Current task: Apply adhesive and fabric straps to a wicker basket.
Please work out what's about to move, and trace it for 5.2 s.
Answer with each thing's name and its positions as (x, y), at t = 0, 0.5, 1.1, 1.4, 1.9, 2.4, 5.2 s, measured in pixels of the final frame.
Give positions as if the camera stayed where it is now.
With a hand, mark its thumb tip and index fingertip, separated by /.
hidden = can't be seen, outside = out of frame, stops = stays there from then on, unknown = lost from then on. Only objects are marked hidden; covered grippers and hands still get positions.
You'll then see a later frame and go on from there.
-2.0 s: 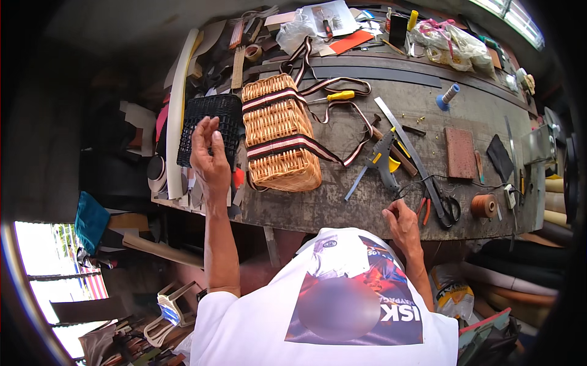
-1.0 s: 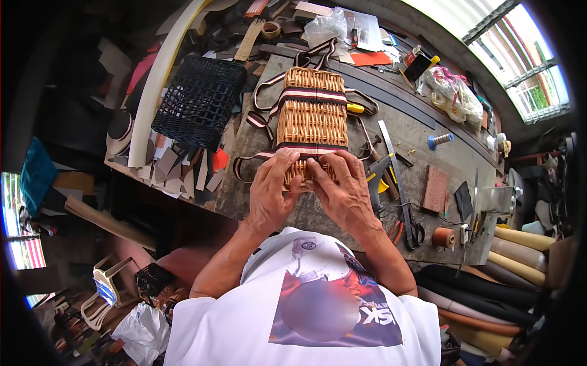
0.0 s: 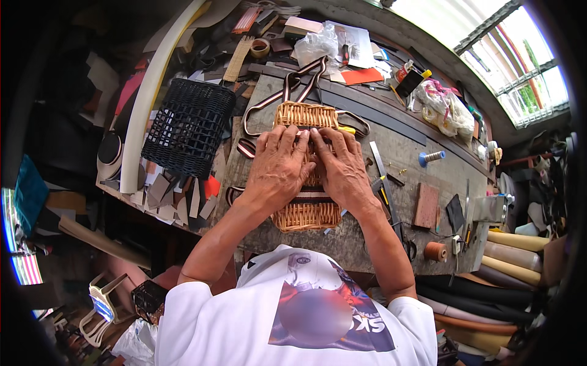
tan wicker basket: (307, 167) (307, 166) (307, 166) (307, 166) (307, 166) (307, 166) (372, 182)
striped fabric strap: (314, 195) (308, 195) (308, 195) (308, 195) (308, 195) (308, 195) (261, 130)
left hand: (310, 164)/(303, 132) (297, 162)/(293, 157) (294, 161)/(288, 154) (286, 160)/(277, 157) (234, 220)/(231, 221) (251, 244)/(240, 254) (267, 130)/(268, 137)
right hand: (320, 160)/(318, 131) (322, 159)/(324, 148) (319, 151)/(322, 140) (336, 163)/(352, 168) (355, 246)/(358, 247) (347, 260)/(353, 265) (425, 266)/(414, 242)

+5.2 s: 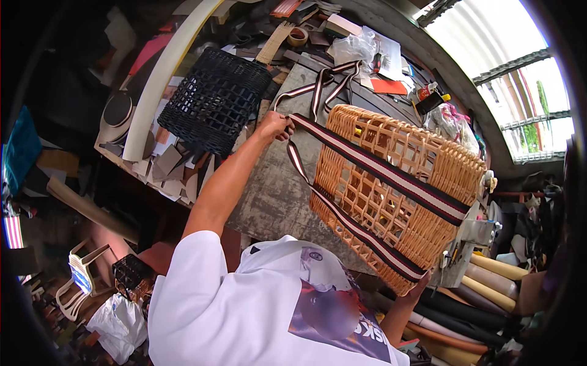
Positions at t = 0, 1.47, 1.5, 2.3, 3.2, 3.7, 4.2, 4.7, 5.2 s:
tan wicker basket: (396, 190) (311, 199) stops
striped fabric strap: (292, 119) (355, 147) (355, 147) (374, 97) (332, 100) (337, 102) (339, 125) (334, 126) (334, 128)
left hand: (294, 120)/(293, 127) (307, 145)/(304, 135) (305, 155)/(302, 145) (272, 224)/(273, 208) (312, 240)/(286, 215) (330, 192)/(315, 155) (331, 182)/(317, 145) (309, 148)/(289, 148) (311, 142)/(304, 145)
right hand: (427, 272)/(419, 250) (321, 267)/(325, 234) (328, 260)/(333, 230) (367, 99)/(365, 92) (333, 100)/(325, 97) (337, 108)/(329, 100) (348, 157)/(354, 152) (341, 164)/(347, 154) (342, 162)/(344, 152)

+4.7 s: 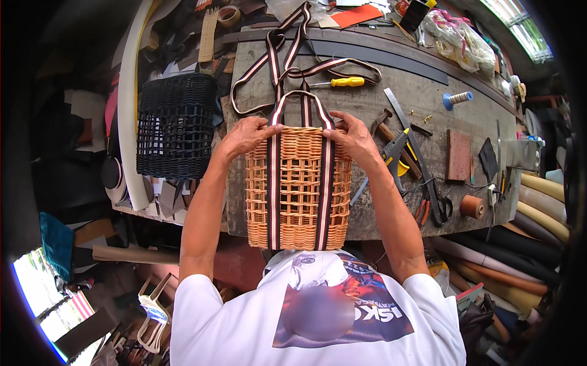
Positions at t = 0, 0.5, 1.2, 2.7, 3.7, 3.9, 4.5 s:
striped fabric strap: (298, 92) (297, 96) (304, 105) (299, 95) (296, 95) (292, 99) (288, 71)
left hand: (282, 129)/(265, 136) (279, 123)/(277, 127) (275, 114)/(274, 119) (328, 174)/(331, 153) (322, 183)/(330, 151) (328, 183)/(331, 152) (330, 179)/(332, 150)
right hand: (325, 132)/(332, 114) (326, 129)/(327, 113) (324, 120)/(324, 108) (324, 127)/(331, 113) (306, 99)/(307, 90) (302, 104)/(300, 95) (294, 75)/(298, 71)

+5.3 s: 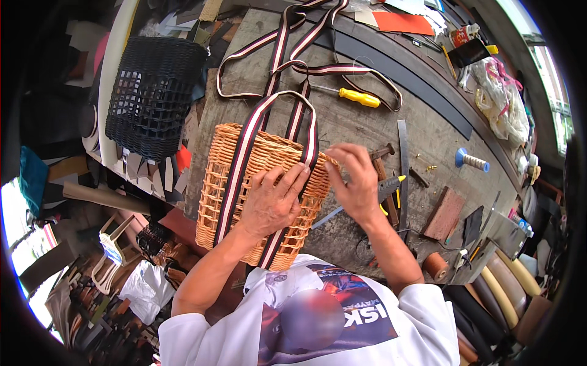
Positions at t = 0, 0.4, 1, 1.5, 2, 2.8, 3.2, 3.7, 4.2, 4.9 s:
striped fabric strap: (292, 92) (293, 93) (294, 95) (296, 94) (299, 86) (297, 101) stops
gray and yellow glue gun: (387, 188) (387, 188) (387, 188) (387, 188) (387, 188) (387, 188) (387, 188) (387, 188) (387, 188) (376, 198)
left hand: (291, 200)/(307, 170) (289, 194)/(302, 167) (295, 159)/(300, 140) (310, 149)/(314, 129) (316, 136)/(322, 120) (316, 137)/(320, 122) (295, 123)/(302, 107) (292, 179)/(306, 164) (289, 175)/(307, 160) (291, 172)/(308, 155)
right hand: (332, 162)/(332, 150) (313, 180)/(309, 162) (312, 179)/(311, 158) (300, 223)/(303, 210) (286, 254)/(291, 245) (281, 213)/(290, 194) (288, 193)/(303, 172) (304, 204)/(317, 187) (324, 260)/(326, 261) (351, 224)/(368, 217)

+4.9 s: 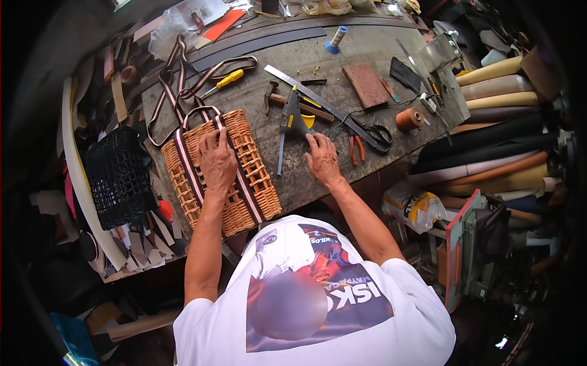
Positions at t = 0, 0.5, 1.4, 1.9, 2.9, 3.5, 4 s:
gray and yellow glue gun: (293, 114) (320, 81) (365, 71) stops
left hand: (227, 149)/(224, 128) (213, 157)/(215, 134) (217, 158)/(218, 134) (224, 153)/(220, 132) (230, 158)/(230, 137) (231, 157)/(227, 134) (224, 155)/(223, 133)
right hand: (309, 155)/(311, 136) (338, 113)/(344, 90) (376, 86)/(376, 68) (281, 145)/(269, 134) (244, 130)/(224, 119) (237, 150)/(233, 131) (253, 146)/(250, 128)

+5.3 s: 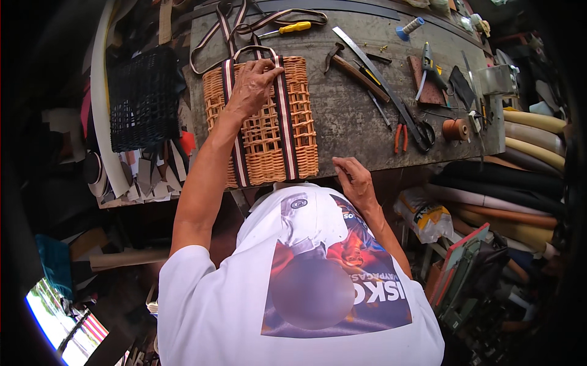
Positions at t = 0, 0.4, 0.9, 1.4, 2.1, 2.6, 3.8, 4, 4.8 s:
clear pen: (379, 109) (379, 109) (379, 109) (379, 109) (379, 109) (379, 109) (379, 109) (379, 109) (329, 63)
left hand: (270, 78)/(282, 67) (266, 72)/(279, 63) (266, 73)/(276, 62) (282, 65)/(271, 54) (287, 62)/(273, 51) (274, 53)/(264, 42) (263, 106)/(268, 81) (272, 107)/(273, 82) (285, 118)/(283, 81)
right hand: (338, 170)/(336, 161) (288, 160)/(284, 134) (280, 123)/(278, 96) (278, 108)/(275, 84) (286, 139)/(281, 113) (277, 103)/(277, 80) (369, 150)/(368, 144) (382, 131)/(387, 121) (303, 67)/(300, 66)

